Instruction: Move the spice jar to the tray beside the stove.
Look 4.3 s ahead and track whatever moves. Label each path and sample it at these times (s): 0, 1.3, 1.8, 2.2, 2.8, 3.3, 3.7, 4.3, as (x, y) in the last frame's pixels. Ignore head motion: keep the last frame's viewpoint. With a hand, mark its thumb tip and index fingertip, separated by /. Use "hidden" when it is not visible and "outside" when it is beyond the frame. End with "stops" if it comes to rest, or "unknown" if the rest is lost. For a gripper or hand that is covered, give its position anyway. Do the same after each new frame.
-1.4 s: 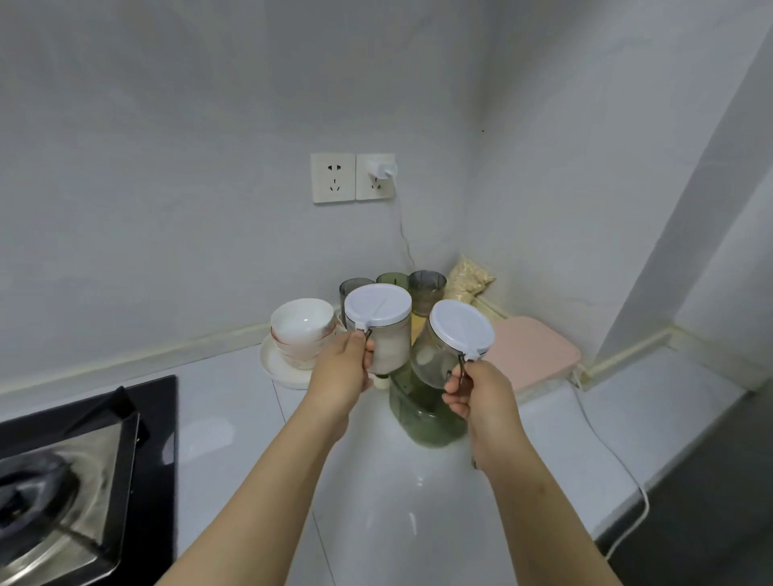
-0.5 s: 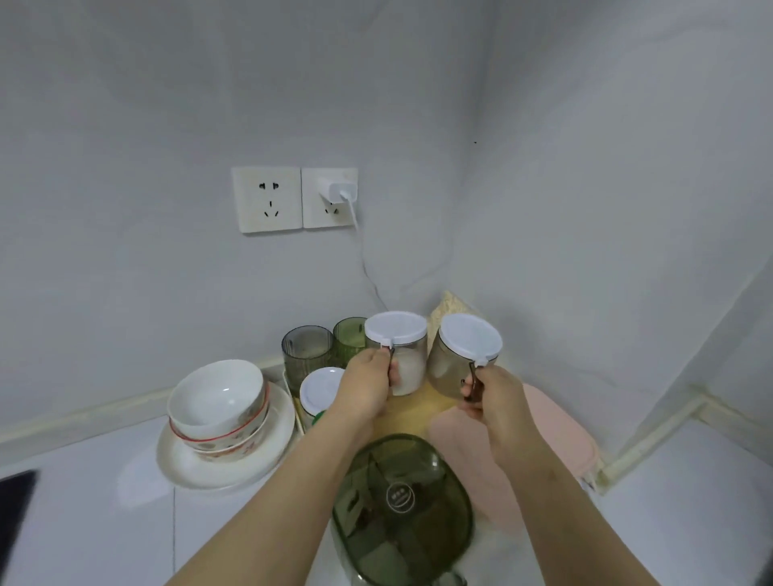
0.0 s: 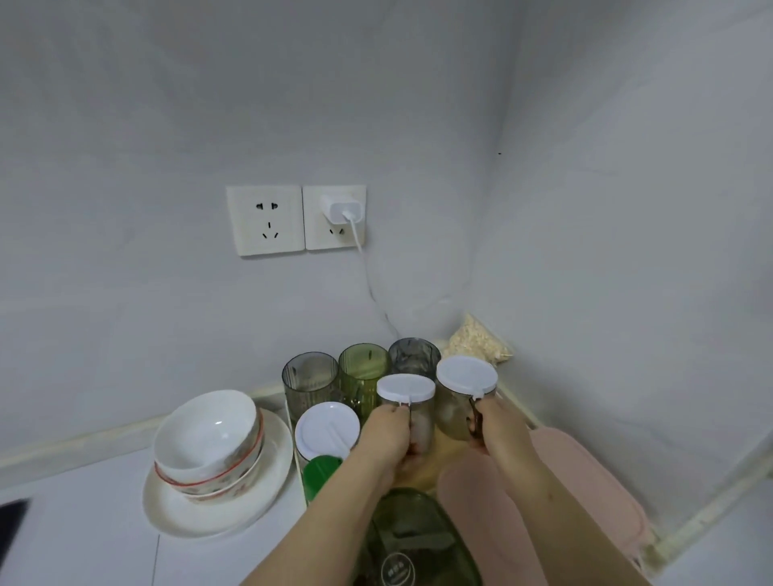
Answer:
white-lidded spice jar with white contents: (408, 411) (400, 425) (404, 422) (401, 426) (405, 425) (399, 427) stops
white-lidded clear spice jar: (464, 395) (454, 414) (454, 415) (450, 413) (445, 412) stops
left hand: (400, 408)/(414, 419) (389, 450)/(402, 440) (409, 415)/(410, 388) (418, 432)/(416, 394) (417, 427)/(408, 392) (421, 415)/(397, 391) (413, 421)/(398, 388) (413, 421)/(399, 387)
right hand: (479, 409)/(474, 417) (447, 449)/(442, 452) (457, 431)/(450, 448) (423, 414)/(455, 383) (438, 423)/(444, 380) (436, 422)/(435, 381) (435, 425)/(434, 383) (440, 429)/(439, 388)

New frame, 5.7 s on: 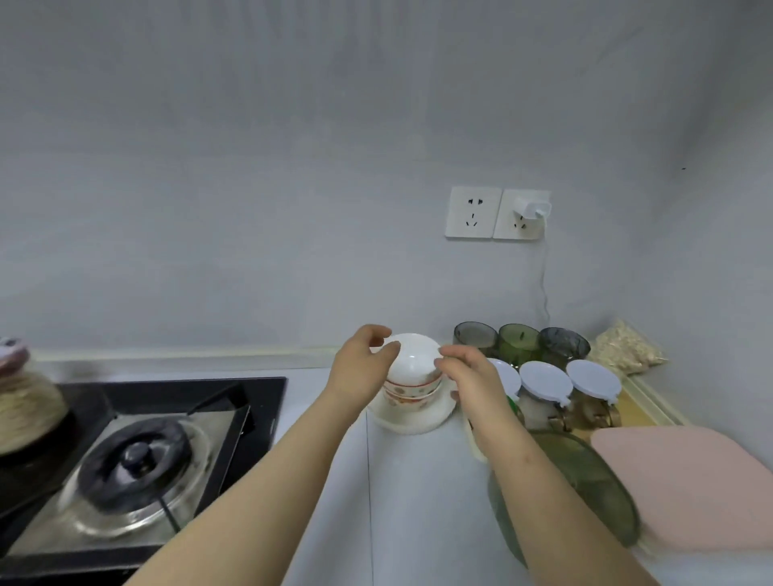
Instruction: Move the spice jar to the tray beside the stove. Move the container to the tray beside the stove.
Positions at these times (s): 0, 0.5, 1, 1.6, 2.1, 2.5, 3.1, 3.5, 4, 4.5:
left hand: (393, 340)/(391, 328) (345, 371)/(347, 363) (123, 490)/(135, 462) outside outside outside outside outside outside outside
right hand: (434, 360)/(434, 348) (398, 404)/(398, 392) (215, 494)/(211, 477) outside outside outside outside outside outside outside

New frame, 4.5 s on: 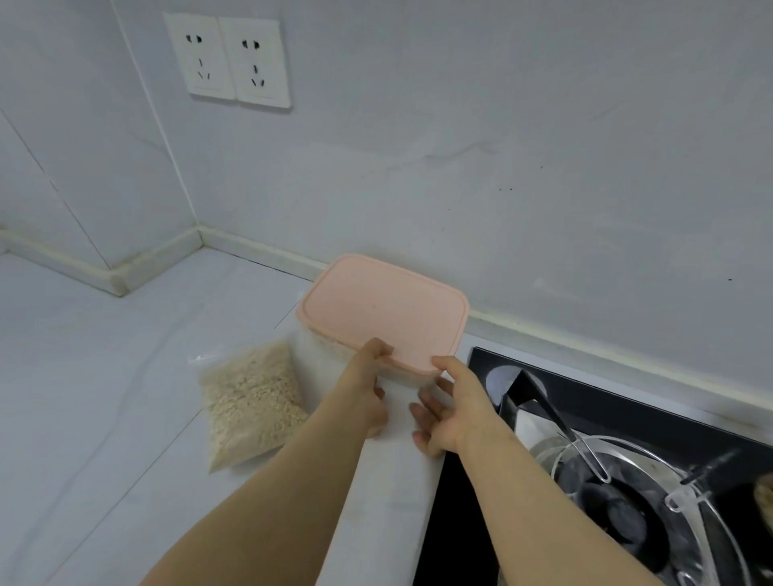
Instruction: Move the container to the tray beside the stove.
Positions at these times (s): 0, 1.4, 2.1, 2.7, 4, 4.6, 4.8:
food container with pink lid: (384, 321) (394, 357) (686, 542) hidden hidden hidden hidden
left hand: (400, 347)/(391, 369) (370, 360)/(381, 374) (611, 510)/(562, 486) unknown
right hand: (421, 359)/(419, 375) (454, 399)/(443, 409) outside unknown

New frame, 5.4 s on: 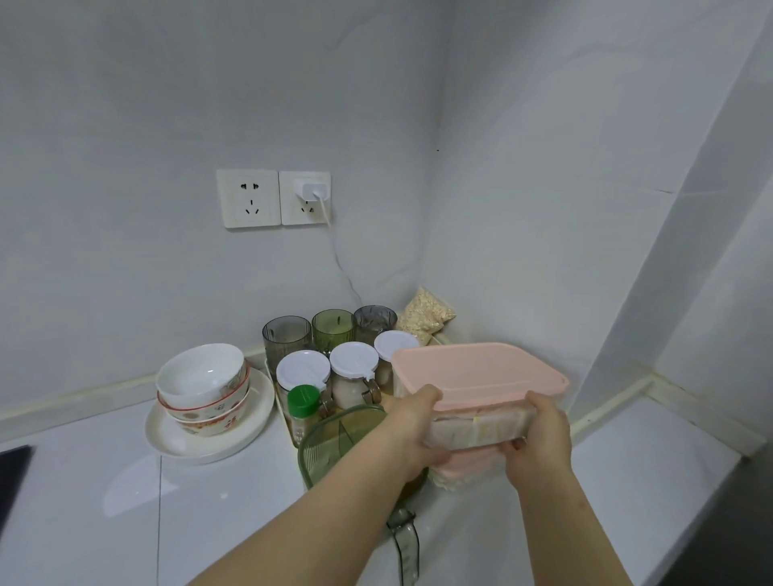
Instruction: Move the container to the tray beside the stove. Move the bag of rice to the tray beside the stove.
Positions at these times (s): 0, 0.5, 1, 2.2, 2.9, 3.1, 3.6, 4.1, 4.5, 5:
left hand: (444, 392)/(421, 398) (434, 405)/(414, 395) (433, 402)/(410, 390) (431, 409)/(415, 399) (378, 381)/(383, 386) (297, 373)/(301, 377) outside unknown
right hand: (520, 391)/(532, 390) (506, 403)/(534, 391) (509, 391)/(528, 385) (495, 397)/(515, 401) (458, 395)/(487, 394) (367, 382)/(381, 373) outside unknown

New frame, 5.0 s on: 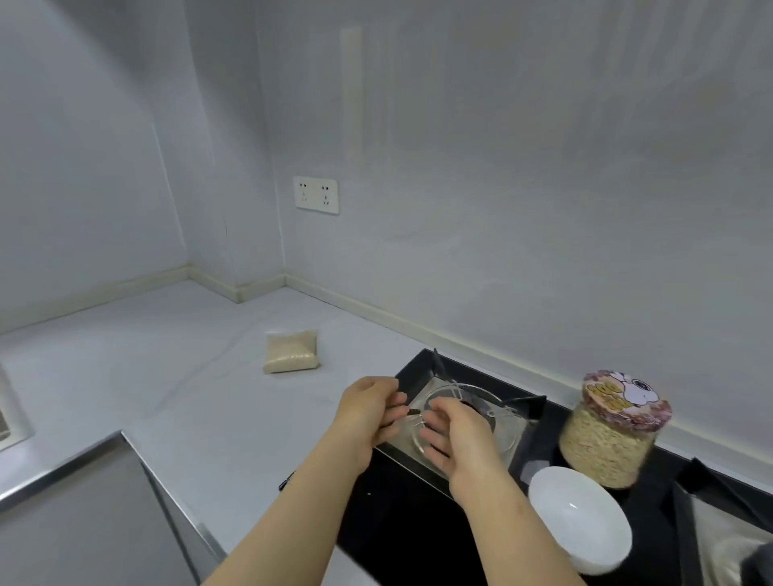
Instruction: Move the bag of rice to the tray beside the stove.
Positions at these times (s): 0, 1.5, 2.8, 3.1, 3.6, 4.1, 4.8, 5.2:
clear zip bag of grain: (291, 350) (291, 348) (444, 354) (529, 410) outside hidden hidden hidden
left hand: (394, 380)/(400, 381) (291, 341)/(290, 355) (435, 318)/(440, 311) (529, 366)/(536, 365) outside unknown
right hand: (430, 404)/(422, 400) (297, 345)/(304, 357) (453, 350)/(463, 338) (544, 388)/(566, 383) outside unknown

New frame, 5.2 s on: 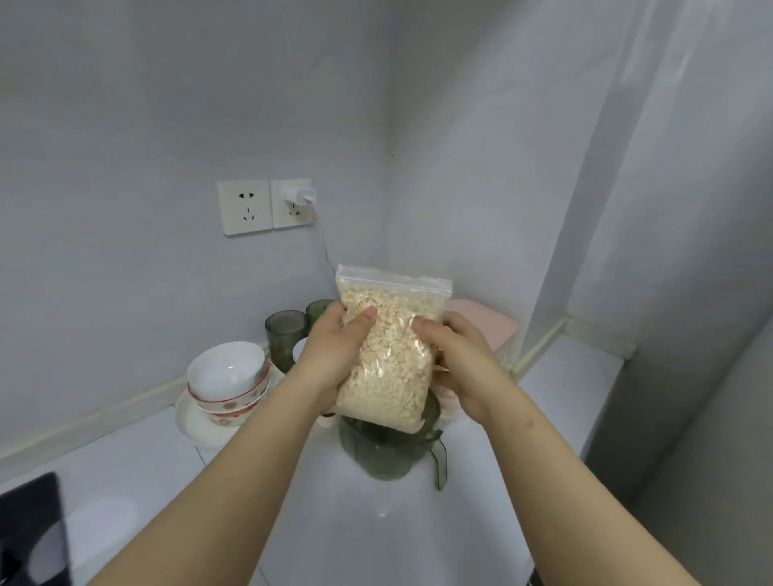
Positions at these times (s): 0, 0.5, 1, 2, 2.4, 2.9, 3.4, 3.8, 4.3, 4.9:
clear zip bag of grain: (389, 349) (388, 273) (426, 251) (408, 290) (406, 302) (403, 301) (407, 301) (412, 306) stops
left hand: (372, 301)/(374, 298) (371, 239)/(370, 237) (361, 258)/(361, 255) (400, 325)/(385, 313) (400, 325)/(385, 312) (400, 326)/(385, 312) (401, 325)/(386, 312) (400, 326)/(385, 312) (400, 325)/(385, 312) (375, 286)/(374, 279)
right hand: (412, 318)/(412, 316) (391, 251)/(393, 243) (428, 244)/(435, 239) (418, 274)/(421, 272) (417, 292)/(415, 290) (414, 283)/(414, 282) (419, 274)/(417, 279) (427, 283)/(426, 285) (426, 287)/(425, 285) (403, 273)/(400, 268)

